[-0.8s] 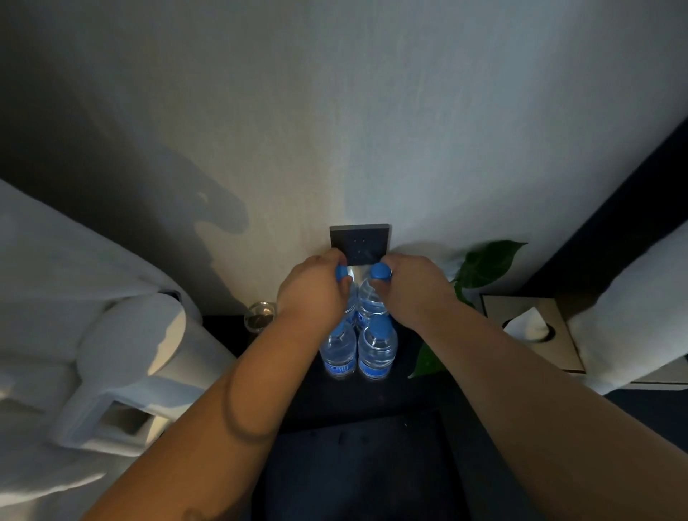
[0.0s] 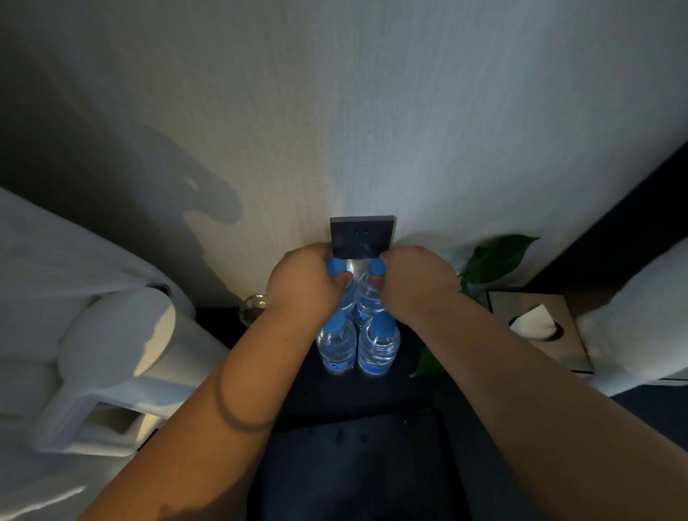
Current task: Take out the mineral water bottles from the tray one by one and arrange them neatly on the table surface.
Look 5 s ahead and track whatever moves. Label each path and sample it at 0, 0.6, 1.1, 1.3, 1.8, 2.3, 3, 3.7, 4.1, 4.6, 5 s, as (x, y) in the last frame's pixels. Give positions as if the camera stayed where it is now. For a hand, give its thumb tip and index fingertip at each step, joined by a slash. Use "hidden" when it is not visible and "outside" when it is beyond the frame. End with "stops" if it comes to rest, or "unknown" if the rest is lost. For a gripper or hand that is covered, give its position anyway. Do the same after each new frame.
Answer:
left hand: (346, 269)/(335, 262) (346, 269)/(335, 257) (336, 271)/(336, 265) (345, 269)/(337, 252) (343, 265)/(334, 247) (341, 267)/(332, 259) (342, 268)/(334, 256) (341, 264)/(327, 250) (345, 324)/(339, 295) (322, 330)/(340, 305) (344, 323)/(325, 315)
right hand: (382, 276)/(386, 271) (381, 274)/(385, 267) (385, 275)/(386, 270) (385, 275)/(384, 265) (382, 275)/(384, 265) (362, 264)/(391, 268) (367, 262)/(394, 271) (371, 271)/(399, 271) (365, 315)/(386, 312) (389, 332)/(386, 332) (394, 334)/(392, 326)

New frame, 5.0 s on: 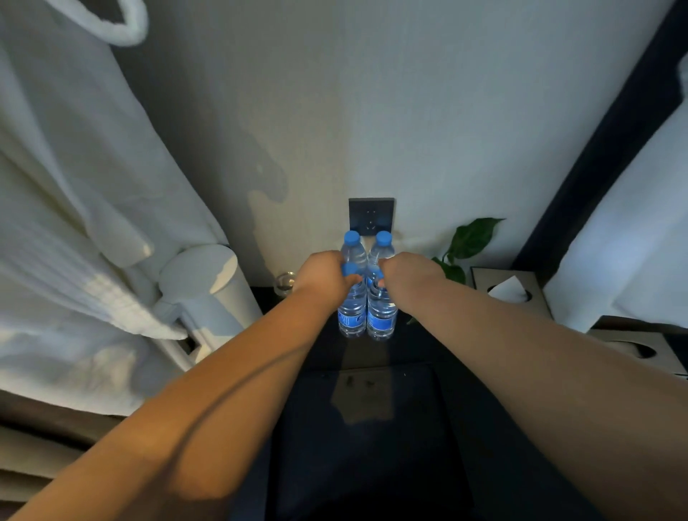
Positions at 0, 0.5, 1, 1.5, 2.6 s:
left hand: (356, 275)/(342, 270) (343, 276)/(347, 265) (342, 276)/(349, 262) (343, 273)/(348, 260) (344, 267)/(347, 258)
right hand: (393, 280)/(392, 277) (392, 279)/(389, 270) (391, 277)/(388, 273) (390, 276)/(380, 266) (385, 269)/(383, 259)

